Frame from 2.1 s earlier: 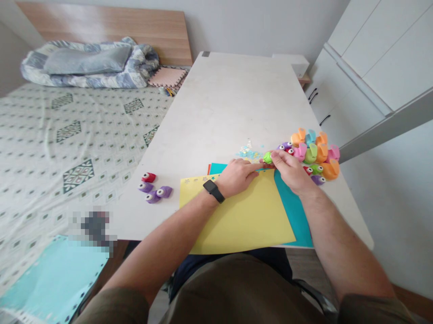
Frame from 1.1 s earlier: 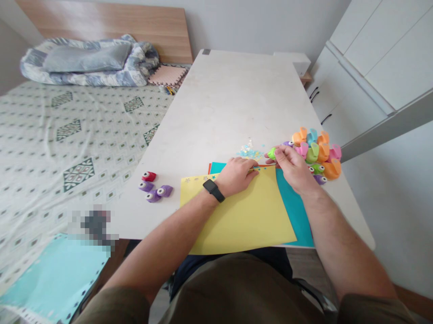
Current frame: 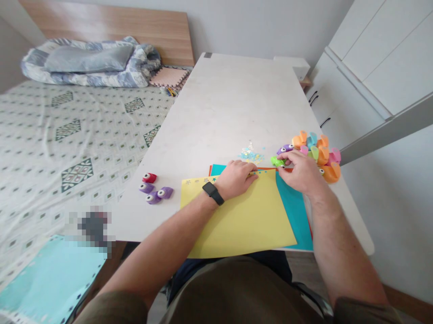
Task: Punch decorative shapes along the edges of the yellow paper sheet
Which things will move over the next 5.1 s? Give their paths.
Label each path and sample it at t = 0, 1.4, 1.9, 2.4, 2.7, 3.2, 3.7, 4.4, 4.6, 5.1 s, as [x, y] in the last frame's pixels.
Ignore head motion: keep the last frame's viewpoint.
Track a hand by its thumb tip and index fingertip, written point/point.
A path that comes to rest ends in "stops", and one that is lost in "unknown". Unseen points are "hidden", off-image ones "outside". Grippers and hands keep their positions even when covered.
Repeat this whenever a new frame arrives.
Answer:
small purple craft punch: [165, 193] [165, 193] [165, 191] [216, 151] [274, 155] [276, 162] [274, 168] stops
yellow paper sheet: [237, 215] hidden [233, 226] [234, 220] [235, 217] stops
right hand: [281, 167]/[277, 159] [215, 179]/[209, 173] [155, 199]/[159, 191] [207, 159]/[209, 151] [268, 160]/[274, 150] [272, 171]/[274, 157] [271, 176]/[270, 162] [271, 178]/[265, 164] [271, 178]/[264, 165] [271, 178]/[267, 162]

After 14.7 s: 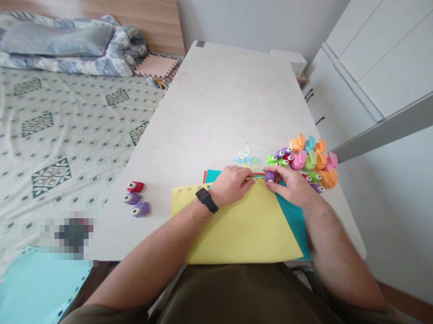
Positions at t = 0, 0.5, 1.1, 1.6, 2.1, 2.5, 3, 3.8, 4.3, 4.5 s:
small purple craft punch: [269, 176] [269, 177] [270, 177] [270, 176] [272, 178] [274, 178] [273, 178] [271, 178] [273, 174] [277, 170]
left hand: [254, 181]/[254, 180] [254, 181]/[254, 180] [255, 181]/[255, 181] [263, 187]/[257, 177] [268, 189]/[264, 177] [273, 192]/[268, 173] [277, 191]/[270, 178] [275, 190]/[272, 179] [269, 190]/[266, 173] [262, 180]/[261, 175]
right hand: [267, 184]/[263, 171] [268, 184]/[263, 173] [268, 185]/[263, 173] [267, 183]/[263, 174] [269, 184]/[264, 173] [271, 184]/[265, 174] [271, 186]/[264, 176] [269, 185]/[262, 174] [270, 182]/[265, 170] [273, 176]/[271, 163]

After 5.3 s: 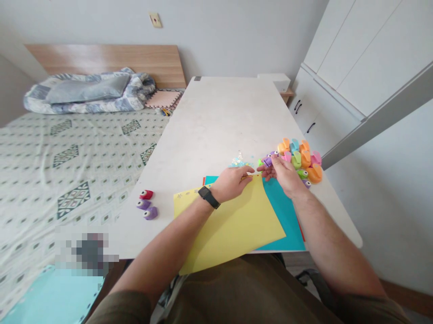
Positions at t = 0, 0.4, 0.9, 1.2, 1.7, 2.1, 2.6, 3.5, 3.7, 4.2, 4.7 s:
small purple craft punch: [267, 161] [267, 162] [266, 163] [259, 165] [255, 162] [255, 162] [255, 162] [260, 160] [263, 158] [267, 157] [263, 160]
left hand: [250, 178]/[254, 174] [250, 180]/[251, 180] [253, 182]/[253, 178] [254, 184]/[251, 182] [252, 186]/[250, 182] [251, 186]/[250, 182] [251, 186]/[251, 178] [251, 186]/[249, 182] [250, 186]/[248, 184] [242, 178]/[243, 174] [239, 177]/[240, 175]
right hand: [271, 154]/[264, 163] [273, 153]/[264, 164] [271, 153]/[261, 163] [260, 161]/[257, 164] [253, 162]/[254, 161] [254, 158]/[254, 161] [258, 157]/[254, 160] [264, 153]/[255, 159] [267, 152]/[258, 158] [272, 150]/[264, 156] [263, 157]/[263, 157]

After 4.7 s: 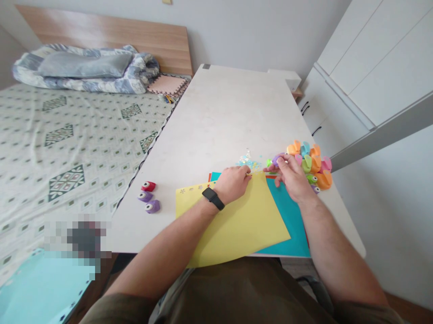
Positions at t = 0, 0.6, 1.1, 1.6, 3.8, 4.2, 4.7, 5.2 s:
small purple craft punch: [278, 162] [279, 158] [282, 163] [281, 167] hidden hidden hidden [279, 171]
small red craft punch: [148, 186] [148, 186] [148, 186] [148, 186] [206, 149] [268, 160] [275, 159] [280, 157]
right hand: [280, 159]/[277, 158] [276, 156]/[277, 154] [277, 164]/[280, 160] [276, 165]/[280, 167] [205, 150]/[209, 147] [271, 163]/[272, 155] [274, 165]/[275, 155] [278, 160]/[278, 155]

